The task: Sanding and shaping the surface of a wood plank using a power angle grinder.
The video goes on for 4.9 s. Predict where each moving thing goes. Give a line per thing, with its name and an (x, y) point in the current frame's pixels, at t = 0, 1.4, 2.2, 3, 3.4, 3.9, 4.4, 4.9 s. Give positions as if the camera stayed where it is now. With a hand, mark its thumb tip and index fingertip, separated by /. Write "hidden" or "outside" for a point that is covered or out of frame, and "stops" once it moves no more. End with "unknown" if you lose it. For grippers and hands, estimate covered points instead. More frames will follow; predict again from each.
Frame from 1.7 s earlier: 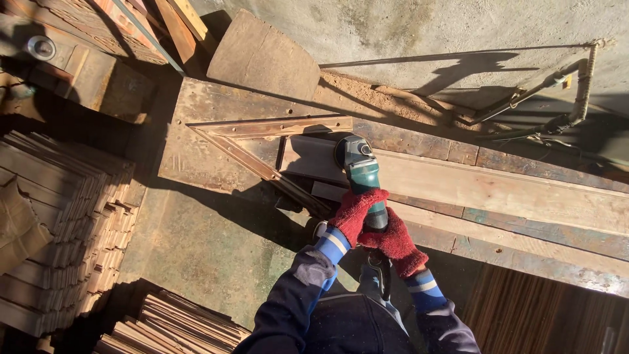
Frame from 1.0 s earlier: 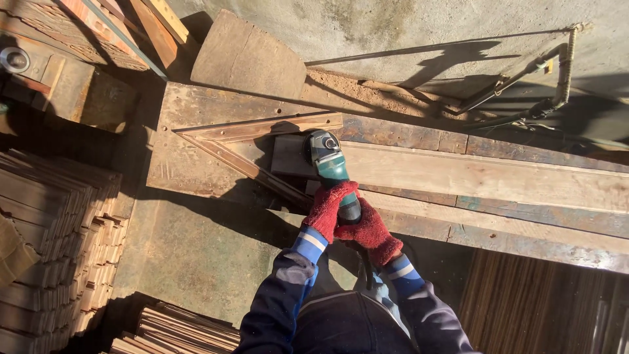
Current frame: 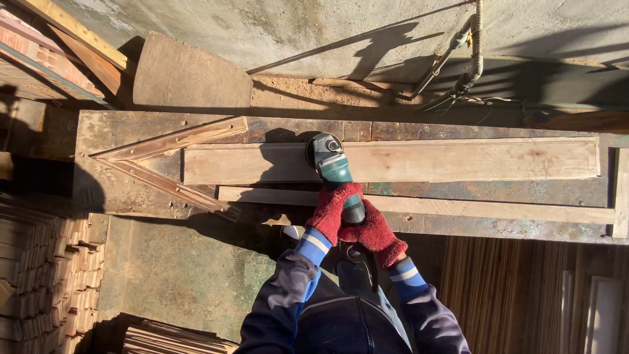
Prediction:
teal angle grinder: (336, 173) (318, 188) (208, 199) (357, 191) (337, 186) (251, 191) (202, 191) (215, 183)
left hand: (366, 180)/(352, 183) (335, 208)/(333, 203) (230, 212)/(230, 208) (375, 212)/(371, 204) (343, 211)/(346, 207) (274, 204)/(270, 205) (216, 199)/(222, 204) (230, 189)/(240, 194)
right hand: (332, 235)/(347, 207) (304, 252)/(326, 236) (210, 260)/(228, 230) (328, 255)/(352, 240) (329, 250)/(339, 228) (251, 255)/(268, 229) (209, 252)/(228, 222) (220, 246)/(237, 216)

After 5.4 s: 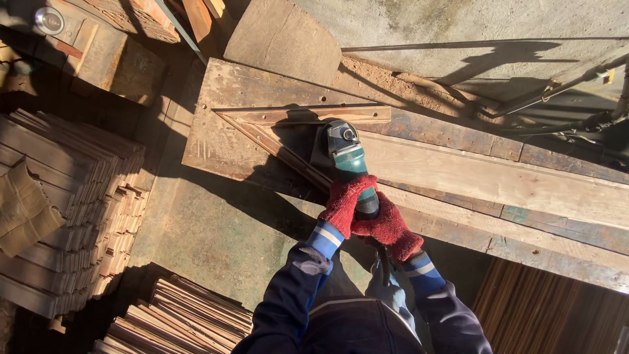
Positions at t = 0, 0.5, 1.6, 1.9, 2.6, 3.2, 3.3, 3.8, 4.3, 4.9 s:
teal angle grinder: (350, 162) (351, 163) (345, 172) (376, 170) (432, 183) (552, 204) (566, 208) (530, 200) (422, 177) (370, 175)
left hand: (379, 175)/(373, 179) (385, 175)/(370, 180) (378, 184)/(364, 189) (404, 189)/(391, 187) (467, 202)/(442, 198) (593, 231)/(556, 220) (606, 239)/(570, 226) (568, 227)/(535, 217) (458, 200)/(435, 194) (395, 189)/(381, 190)
right hand: (343, 231)/(359, 203) (345, 231)/(360, 202) (346, 240)/(358, 210) (352, 235)/(373, 214) (410, 245)/(426, 223) (516, 258)/(529, 248) (527, 257)/(541, 249) (495, 260)/(508, 247) (400, 240)/(417, 220) (362, 239)/(377, 203)

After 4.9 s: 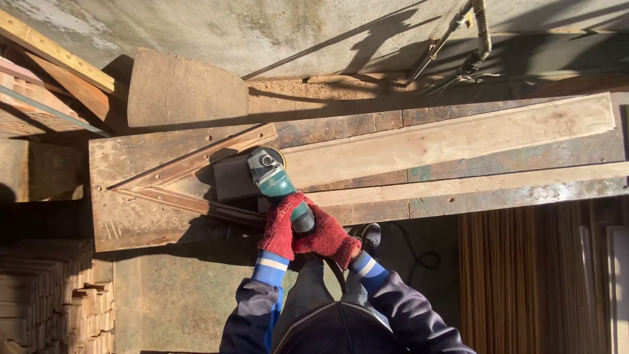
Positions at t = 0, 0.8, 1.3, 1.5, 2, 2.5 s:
teal angle grinder: (278, 186) (488, 163) (455, 166) (419, 170) (325, 189) (270, 199)
left hand: (305, 190)/(300, 193) (519, 180)/(494, 175) (488, 185)/(463, 179) (449, 186)/(430, 183) (354, 204)/(343, 201) (296, 199)/(281, 205)
right hand: (284, 250)/(296, 208) (469, 218)/(480, 208) (441, 225)/(454, 209) (412, 233)/(424, 214) (331, 252)/(342, 227) (280, 267)/(290, 224)

